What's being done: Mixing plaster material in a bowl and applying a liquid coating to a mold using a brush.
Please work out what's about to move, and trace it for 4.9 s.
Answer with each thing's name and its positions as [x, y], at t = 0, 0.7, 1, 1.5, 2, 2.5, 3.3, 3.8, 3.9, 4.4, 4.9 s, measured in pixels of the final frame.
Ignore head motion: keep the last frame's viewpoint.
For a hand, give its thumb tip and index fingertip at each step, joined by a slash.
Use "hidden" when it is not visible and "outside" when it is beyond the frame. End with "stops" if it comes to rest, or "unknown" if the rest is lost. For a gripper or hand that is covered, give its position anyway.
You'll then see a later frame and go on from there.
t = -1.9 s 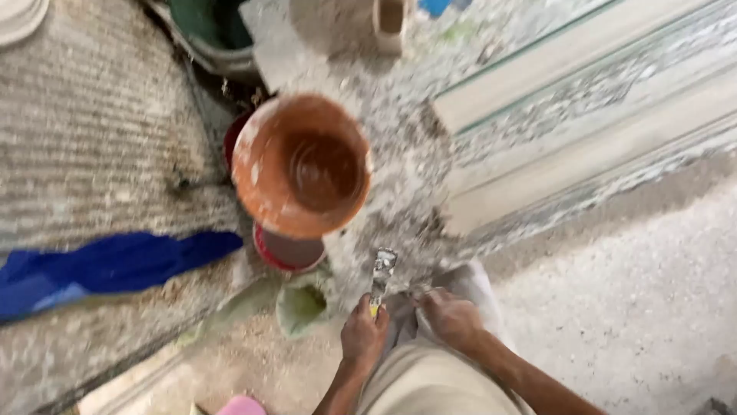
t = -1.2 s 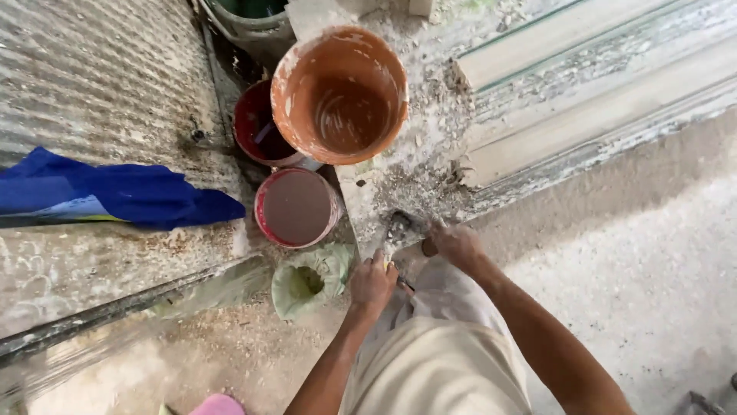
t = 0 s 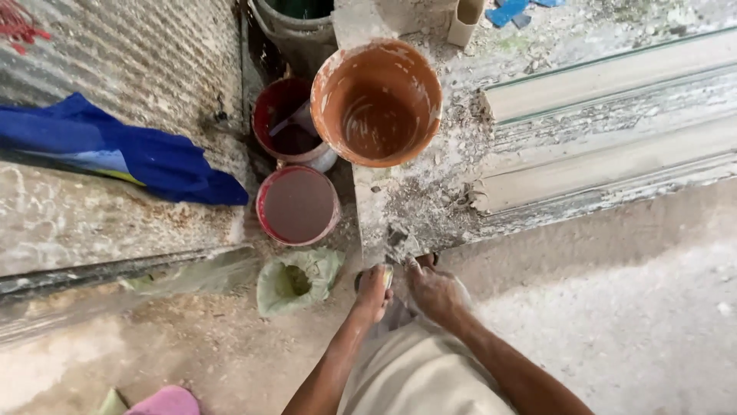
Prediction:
yellow-handled putty knife: [390, 258] [403, 244] [403, 245] [404, 241] [405, 244] [382, 238] [368, 248] [375, 253] [376, 251] [382, 250] [383, 244]
red-handled scraper: [409, 261] hidden hidden hidden hidden hidden [397, 255] [397, 262] [396, 261] [394, 256] [401, 247]
left hand: [383, 265]/[393, 276] [400, 262]/[409, 270] [398, 260]/[410, 264] [403, 257]/[409, 270] [397, 260]/[409, 273] [381, 253]/[388, 271] [355, 251]/[357, 264] [360, 260]/[365, 268] [365, 261]/[370, 269] [375, 263]/[378, 264] [377, 259]/[381, 271]
right hand: [418, 277]/[413, 260] [411, 236]/[415, 230] [410, 258]/[405, 250] [396, 255]/[399, 250] [405, 261]/[413, 240] [396, 238]/[395, 217] [408, 262]/[396, 252] [417, 259]/[410, 256] [420, 254]/[414, 250] [417, 259]/[419, 253] [406, 255]/[420, 253]

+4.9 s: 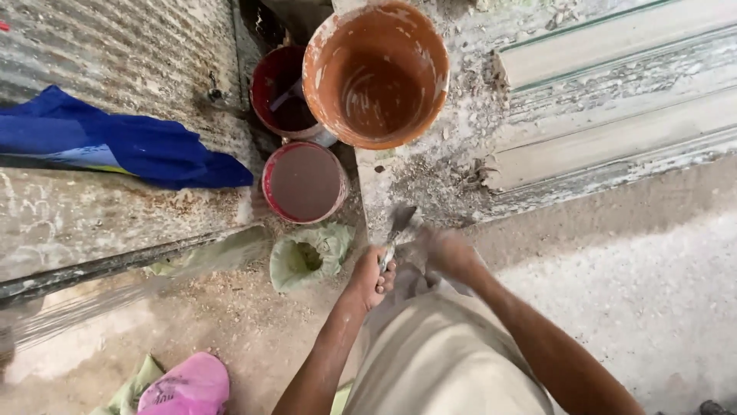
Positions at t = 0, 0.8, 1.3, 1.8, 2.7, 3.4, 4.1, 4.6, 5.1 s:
yellow-handled putty knife: [393, 236] [389, 234] [389, 241] [388, 246] [386, 243] [382, 230] [392, 217] [385, 247] [389, 241]
red-handled scraper: [412, 233] [422, 216] [414, 228] [416, 224] [424, 208] [406, 222] [417, 239] [407, 225] [417, 216]
left hand: [387, 251]/[391, 264] [380, 252]/[391, 256] [382, 246]/[392, 255] [384, 252]/[389, 261] [382, 242]/[388, 255] [374, 244]/[383, 246] [400, 224]/[380, 219] [396, 243]/[400, 246] [394, 242]/[397, 250]
right hand: [417, 246]/[432, 242] [425, 243]/[427, 222] [412, 239]/[413, 229] [418, 239]/[421, 224] [424, 223]/[425, 214] [401, 247]/[410, 239] [406, 241]/[414, 246] [415, 241]/[418, 230] [417, 234]/[422, 224]

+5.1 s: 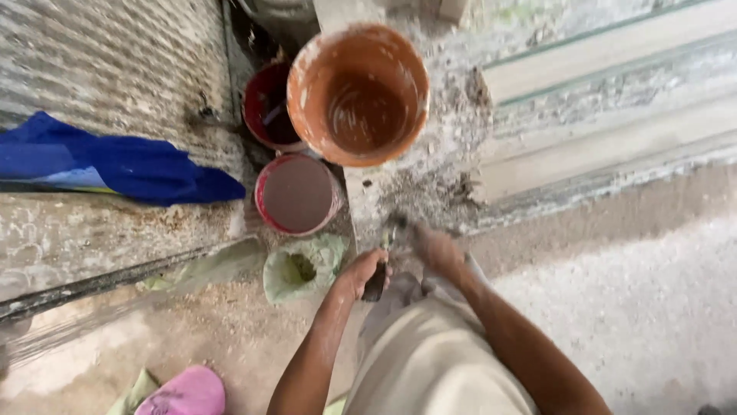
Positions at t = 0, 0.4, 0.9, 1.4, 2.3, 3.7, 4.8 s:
yellow-handled putty knife: [381, 257] [377, 257] [371, 260] [374, 257] [370, 269] [368, 262] [331, 253]
red-handled scraper: [409, 231] [403, 229] [410, 230] [408, 222] [389, 244] [395, 231] [468, 239]
left hand: [386, 257]/[390, 265] [381, 250]/[380, 259] [378, 249]/[375, 264] [377, 245]/[380, 257] [383, 240]/[379, 247] [376, 245]/[378, 253] [332, 247]/[338, 249]
right hand: [409, 249]/[415, 239] [405, 237]/[412, 235] [412, 244]/[416, 239] [403, 228]/[416, 228] [390, 245]/[398, 242] [386, 250]/[399, 246] [487, 249]/[478, 243]

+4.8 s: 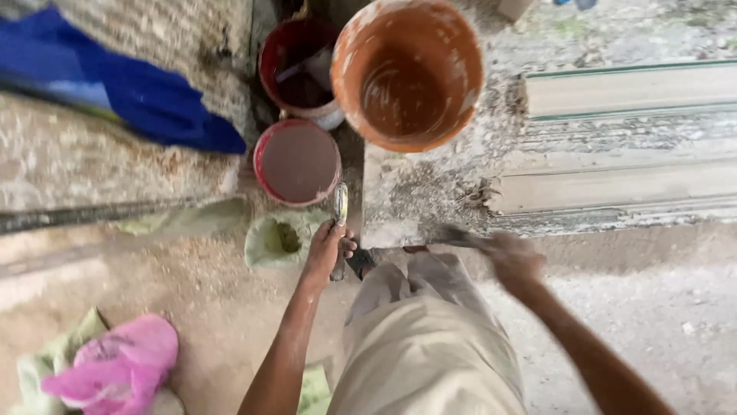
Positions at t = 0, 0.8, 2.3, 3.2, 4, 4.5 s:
orange plastic bucket: [407, 75] [407, 75] [407, 75] [407, 75] [407, 75] [390, 121]
yellow-handled putty knife: [340, 228] [362, 246] [397, 240] [449, 190] [496, 184] [443, 175]
red-handled scraper: [473, 241] [399, 254] [446, 235] [634, 20] [618, 36] [618, 36]
left hand: [343, 222]/[347, 225] [381, 227]/[367, 218] [402, 249]/[398, 252] [466, 186]/[436, 188] [486, 172]/[449, 165] [398, 191]/[391, 177]
right hand: [490, 254]/[482, 246] [403, 266]/[404, 253] [426, 231]/[435, 232] [626, 17]/[624, 23] [527, 192]/[519, 202] [453, 209]/[463, 189]

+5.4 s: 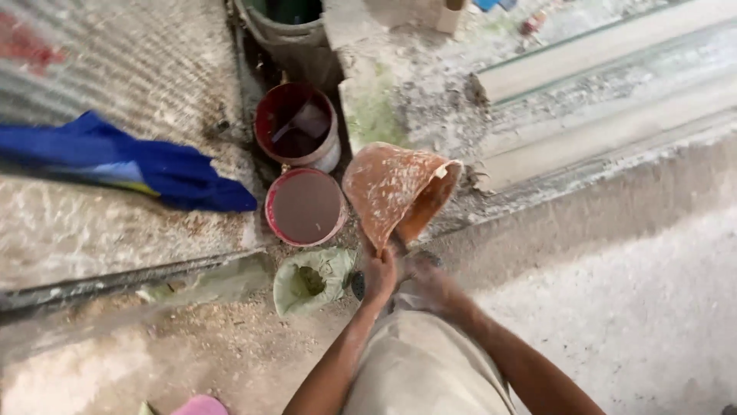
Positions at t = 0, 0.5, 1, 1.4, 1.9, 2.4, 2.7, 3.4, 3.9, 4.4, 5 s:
orange plastic bucket: [398, 196] [392, 204] [407, 202] [411, 203] [427, 204] [432, 202] [441, 210] [431, 209] [431, 219] [425, 221] [433, 212]
yellow-handled putty knife: [405, 252] [414, 233] [399, 252] [411, 237] [406, 221] [402, 207] [422, 191] [412, 214] [418, 221] [424, 211] [405, 245]
left hand: [389, 247]/[390, 251] [389, 254]/[362, 235] [405, 237]/[368, 227] [411, 238]/[375, 225] [417, 245]/[378, 216] [411, 236]/[389, 200] [412, 217]/[402, 185] [391, 219]/[395, 183] [387, 221]/[387, 190] [384, 242]/[371, 222] [407, 253]/[384, 221]
right hand: [416, 273]/[414, 251] [427, 256]/[427, 246] [399, 269]/[401, 265] [425, 253]/[417, 243] [398, 257]/[405, 265] [412, 232]/[410, 219] [435, 209]/[417, 187] [420, 233]/[418, 235] [426, 234]/[425, 232] [422, 233]/[431, 210] [418, 246]/[410, 229]

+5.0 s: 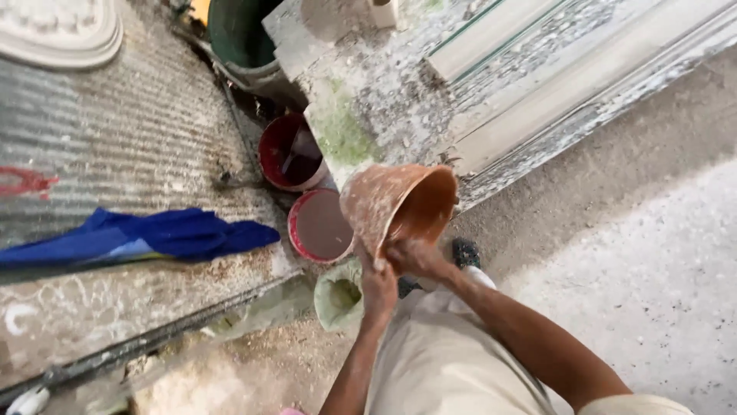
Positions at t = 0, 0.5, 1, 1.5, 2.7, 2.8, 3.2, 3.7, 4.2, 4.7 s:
orange plastic bucket: [401, 212] [401, 212] [388, 213] [390, 215] [392, 210] [392, 211] [389, 215] [390, 213] [386, 220] [380, 225]
yellow-handled putty knife: [393, 247] [393, 235] [402, 218] [418, 204] [411, 261] [409, 260] [403, 256] [395, 250] [397, 221] hidden
left hand: [380, 260]/[352, 234] [389, 257]/[348, 241] [392, 258]/[343, 246] [384, 261]/[347, 246] [381, 250]/[350, 238] [382, 254]/[350, 244] [382, 262]/[358, 252] [388, 251]/[353, 245] [382, 257]/[342, 252] [372, 255]/[337, 251]
right hand: [405, 245]/[395, 230] [400, 256]/[388, 239] [402, 234]/[398, 214] [420, 221]/[411, 204] [431, 261]/[420, 255] [435, 242]/[435, 234] [442, 265]/[442, 236] [401, 265]/[400, 255] [407, 226]/[392, 216] [399, 221]/[393, 209]

